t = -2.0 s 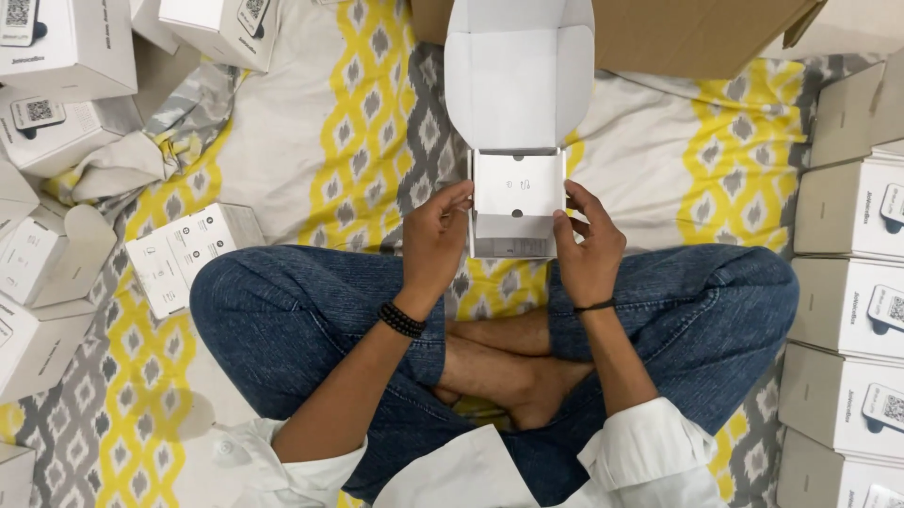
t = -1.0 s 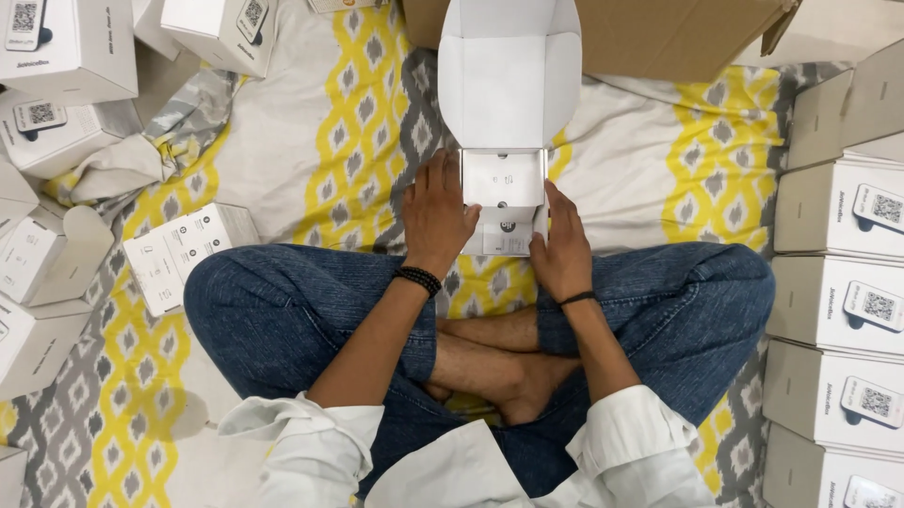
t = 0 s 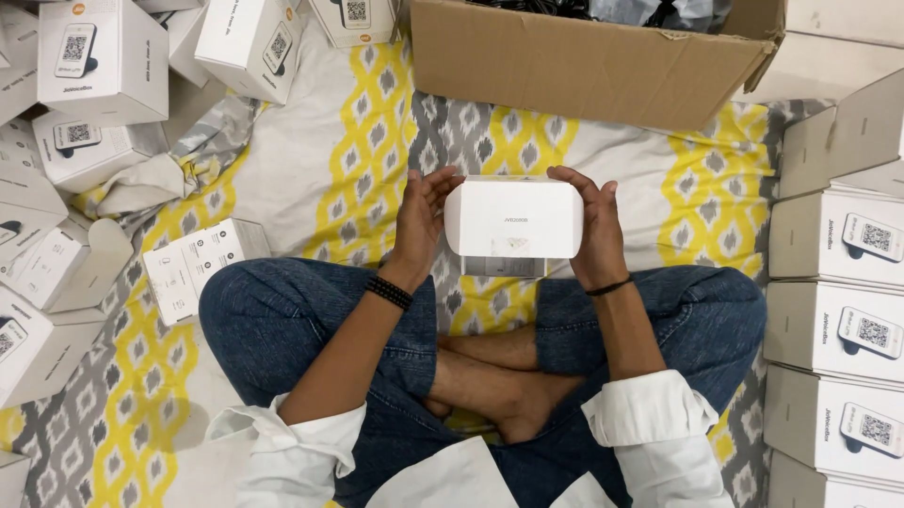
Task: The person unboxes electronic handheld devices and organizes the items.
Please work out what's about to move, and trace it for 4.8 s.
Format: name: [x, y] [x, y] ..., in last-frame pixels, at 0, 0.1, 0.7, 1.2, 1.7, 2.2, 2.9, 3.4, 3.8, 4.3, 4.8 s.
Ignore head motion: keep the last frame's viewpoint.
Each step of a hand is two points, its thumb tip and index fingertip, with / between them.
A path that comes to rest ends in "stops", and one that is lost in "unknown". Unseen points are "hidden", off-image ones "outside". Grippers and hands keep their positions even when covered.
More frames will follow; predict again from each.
white device box with QR picture: [508, 223] [509, 224] [510, 233] [507, 221] [521, 175] [524, 170] [522, 191] [552, 180] outside outside outside
left hand: [412, 172]/[457, 170] [419, 176]/[459, 173] [492, 241]/[474, 189] [486, 224]/[465, 189] [475, 186]/[476, 176] [481, 195]/[478, 169] [490, 198]/[468, 158] [524, 197]/[489, 149] [845, 194]/[850, 118] outside [886, 218]/outside
right hand: [616, 181]/[554, 173] [609, 182]/[550, 174] [555, 212]/[547, 192] [546, 211]/[556, 190] [598, 192]/[580, 164] [579, 189]/[576, 171] [538, 218]/[574, 166] [563, 216]/[592, 161] [882, 253]/outside outside outside

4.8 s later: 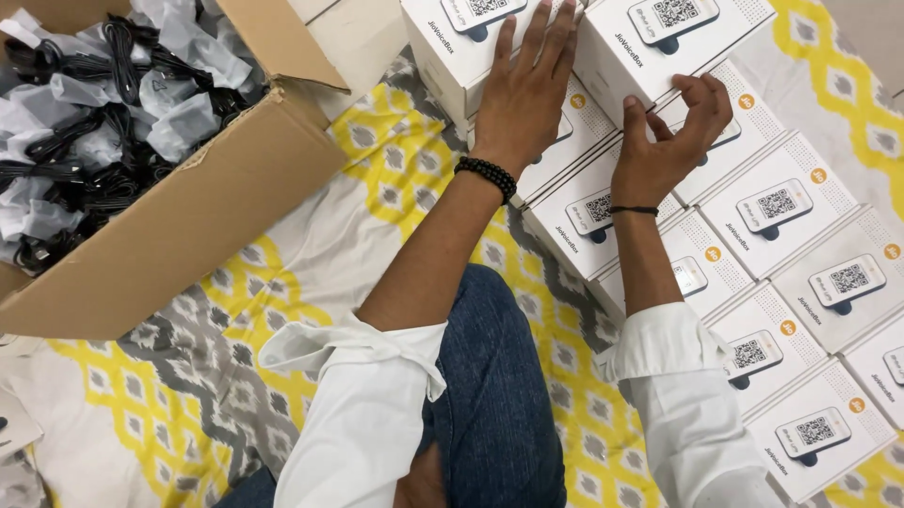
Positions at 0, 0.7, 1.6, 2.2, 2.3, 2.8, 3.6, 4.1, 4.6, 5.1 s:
white device box with QR picture: [664, 45] [549, 56] hidden hidden hidden hidden hidden hidden hidden hidden
white device box with QR picture: outside outside outside [51, 446] [99, 391] [192, 365] [246, 330] [232, 356] [261, 364] [282, 348]
white folded cardboard insert: hidden hidden hidden hidden hidden hidden hidden outside outside [186, 412]
left hand: [547, 84]/[571, 23] [338, 252]/[314, 196] outside outside [52, 486]/outside [180, 380]/[187, 362] [215, 381]/[230, 362] [108, 394]/[113, 379] [151, 323]/[74, 299] [296, 365]/[284, 344]
right hand: [627, 102]/[667, 87] [385, 186]/[388, 173] outside [144, 417]/[123, 366] [190, 373]/[176, 320] [330, 365]/[332, 349] [320, 353]/[300, 319] [326, 353]/[326, 341] [345, 382]/[348, 377] [344, 385]/[340, 378]

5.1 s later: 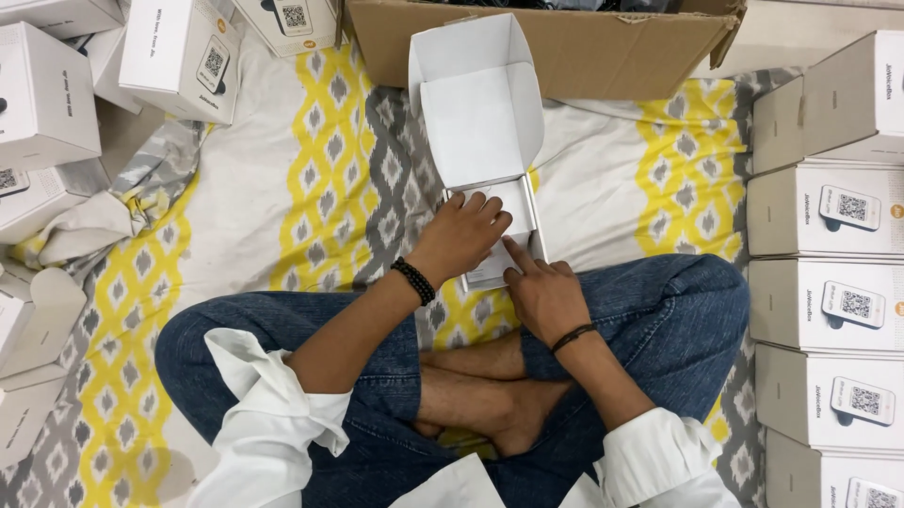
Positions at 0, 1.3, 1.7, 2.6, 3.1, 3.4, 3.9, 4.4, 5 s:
white folded cardboard insert: [501, 212] [489, 193] [489, 193] [489, 193] [489, 193] [489, 193] [472, 212] [476, 202] [588, 161]
coiled black USB cable: hidden hidden [619, 59] [644, 56] [506, 196] [455, 219] [443, 233] [439, 246] [448, 234]
power adapter in translucent wrap: hidden hidden hidden hidden [428, 195] [442, 187] [439, 217] [438, 229] [458, 210]
left hand: [487, 245]/[495, 221] outside [603, 26]/[603, 34] outside [437, 175]/[439, 165] [471, 200]/[452, 175] [444, 249]/[439, 213] [436, 259]/[431, 233] [459, 209]/[475, 207]
right hand: [515, 290]/[513, 282] [593, 59]/[590, 56] [619, 55]/[611, 41] [656, 44]/[638, 40] [498, 203]/[498, 190] [472, 235]/[467, 195] [482, 242]/[477, 189] [491, 237]/[485, 178] [568, 173]/[605, 130]

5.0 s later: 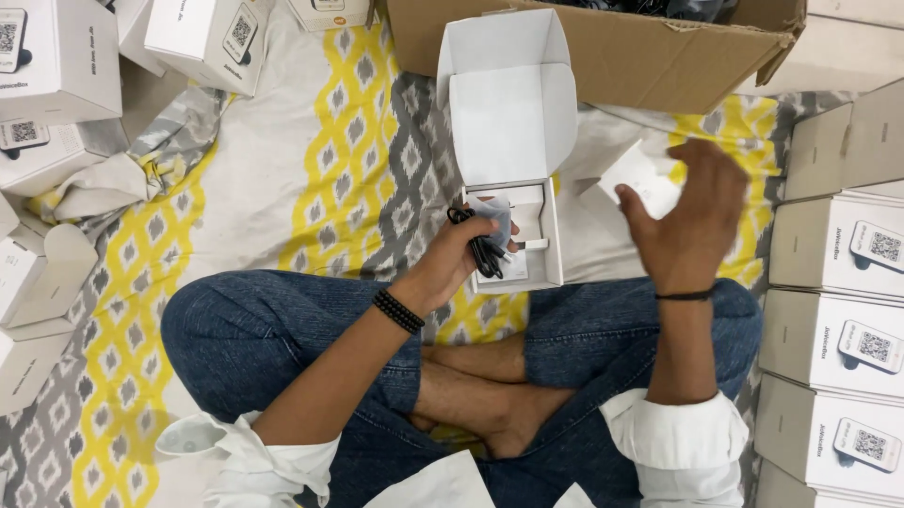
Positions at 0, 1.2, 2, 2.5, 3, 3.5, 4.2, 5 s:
white folded cardboard insert: [633, 188] [654, 195] stops
coiled black USB cable: [477, 243] hidden hidden hidden [522, 223] stops
power adapter in translucent wrap: [492, 220] [501, 217] [498, 226] [503, 224] [528, 248] [539, 250] [524, 219] [522, 211]
left hand: [494, 220]/[508, 219] [480, 210]/[476, 190] [483, 202]/[480, 205] [505, 232]/[503, 207] [509, 241]/[507, 231] [489, 217]/[492, 205] [498, 219]/[496, 200] [494, 237]/[493, 191]
right hand: [611, 197]/[658, 160] [522, 228]/[525, 202] [510, 243]/[509, 220] [513, 242]/[524, 221] [520, 265]/[546, 238] [536, 267]/[564, 253] [512, 228]/[546, 217] [524, 225]/[533, 205]

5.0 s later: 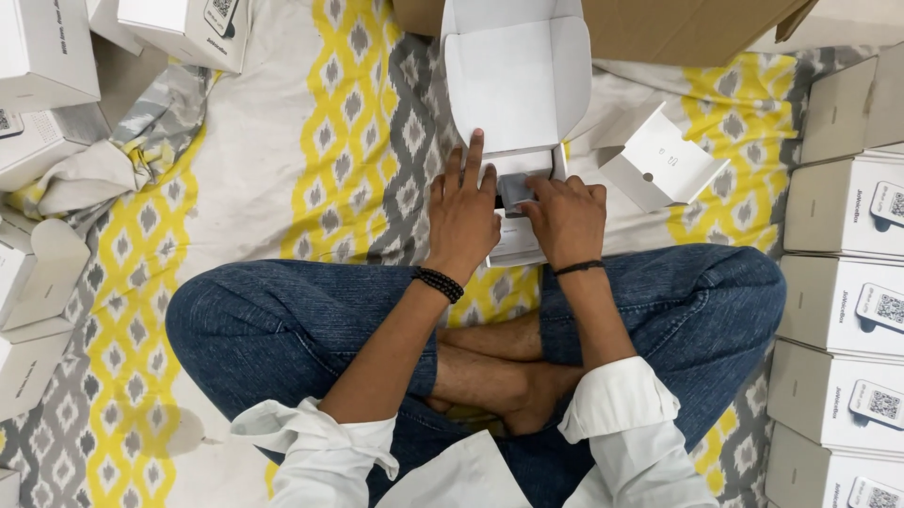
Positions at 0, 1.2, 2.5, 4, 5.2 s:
white folded cardboard insert: [661, 159] [672, 155] [536, 206] [526, 196] [521, 193]
left hand: [490, 218]/[487, 170] [638, 172]/[625, 124] [508, 261]/[496, 216] [503, 187]/[473, 143] [512, 200]/[461, 135]
right hand: [521, 204]/[530, 183] [675, 181]/[711, 163] [570, 228]/[588, 183] [591, 172]/[602, 132] [530, 208]/[583, 131]

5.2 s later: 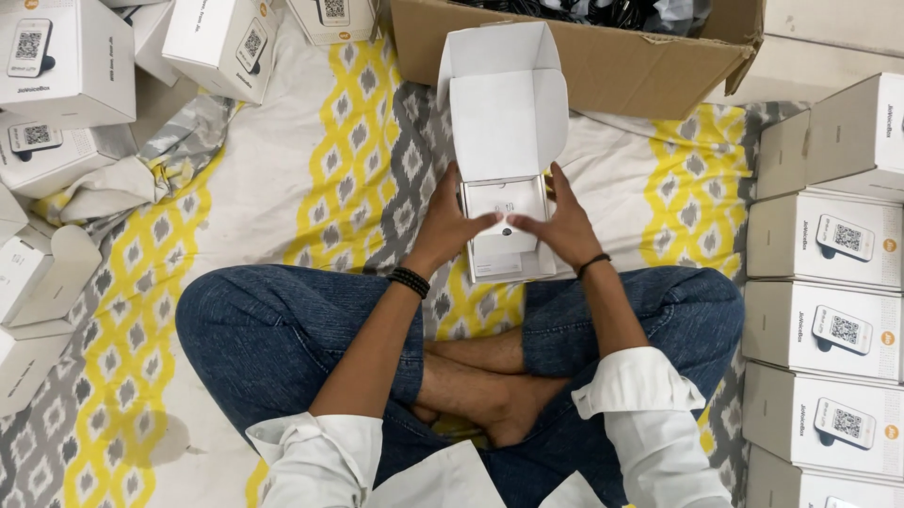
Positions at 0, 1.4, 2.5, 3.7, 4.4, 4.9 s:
white device box with QR picture: [507, 223] [502, 231] [516, 216] [516, 175] [833, 184] outside
left hand: [496, 215]/[452, 158] [485, 276]/[459, 216] [481, 217]/[476, 178] [479, 191]/[461, 161] [728, 214]/[751, 146] [861, 248]/[890, 183]
right hand: [512, 224]/[559, 159] [517, 264]/[548, 208] [569, 206]/[577, 171] [548, 191]/[567, 163] [749, 258]/[834, 233] [830, 281]/[876, 281]

